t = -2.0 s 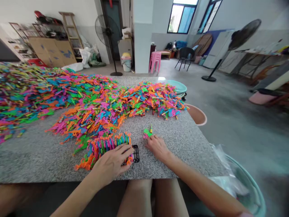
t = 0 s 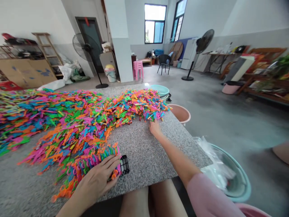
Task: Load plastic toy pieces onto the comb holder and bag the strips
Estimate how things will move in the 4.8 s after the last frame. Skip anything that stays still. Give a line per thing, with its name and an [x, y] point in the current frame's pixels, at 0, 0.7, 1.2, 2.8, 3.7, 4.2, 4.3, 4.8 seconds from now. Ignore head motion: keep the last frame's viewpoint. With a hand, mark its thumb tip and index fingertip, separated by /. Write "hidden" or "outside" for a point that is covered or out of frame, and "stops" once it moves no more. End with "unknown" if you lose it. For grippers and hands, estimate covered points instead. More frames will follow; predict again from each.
green, pink and orange toy bunch: [153, 119] [146, 137] [143, 142] hidden hidden hidden hidden hidden
blue and pink toy pieces: hidden hidden [155, 135] [157, 132] [123, 154] hidden hidden hidden
pink and orange toy pieces: hidden hidden hidden hidden hidden [156, 117] [156, 119] [144, 136]
left hand: [117, 175]/[122, 162] [117, 174]/[124, 161] [119, 175]/[123, 162] [123, 172]/[123, 162] stops
right hand: [152, 125]/[150, 123] [147, 132]/[145, 133] [141, 154]/[140, 151] [147, 136]/[153, 132] [123, 155]/[121, 153] [152, 127]/[151, 124] [156, 125]/[154, 125] [146, 138]/[150, 135]

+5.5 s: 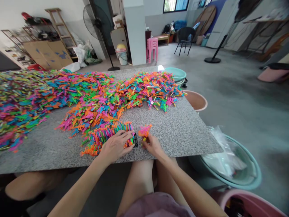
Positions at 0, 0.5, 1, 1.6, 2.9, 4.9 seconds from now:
black comb holder with colorful toy row: [110, 137] [109, 139] [109, 137] [105, 141] [111, 139] [143, 143]
pink and orange toy pieces: [144, 132] [138, 137] [134, 139] hidden hidden hidden
green and blue toy pieces: hidden hidden hidden [158, 114] [143, 128] hidden
right hand: [142, 142]/[141, 139] [136, 144]/[138, 144] [135, 146]/[133, 144] [155, 123]/[156, 121] [138, 136]/[139, 136] [233, 157]/[235, 153]

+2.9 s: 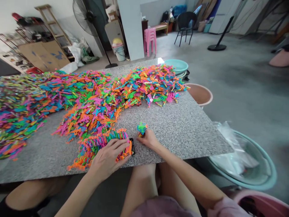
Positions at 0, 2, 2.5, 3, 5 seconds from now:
black comb holder with colorful toy row: [103, 148] [140, 152] [140, 152] [140, 152] hidden
clear plastic bag: hidden [250, 147] [232, 143] [245, 157] hidden
right hand: [137, 138]/[138, 138] [246, 160]/[249, 155] [221, 157]/[218, 158] [266, 173]/[265, 177] unknown

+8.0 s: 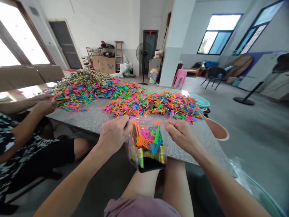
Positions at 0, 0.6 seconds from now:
black comb holder with colorful toy row: [148, 146] [99, 182]
clear plastic bag: [148, 143] [98, 179]
left hand: [130, 123]/[126, 131] [84, 158]/[90, 153]
right hand: [168, 122]/[177, 135] [75, 161]/[87, 167]

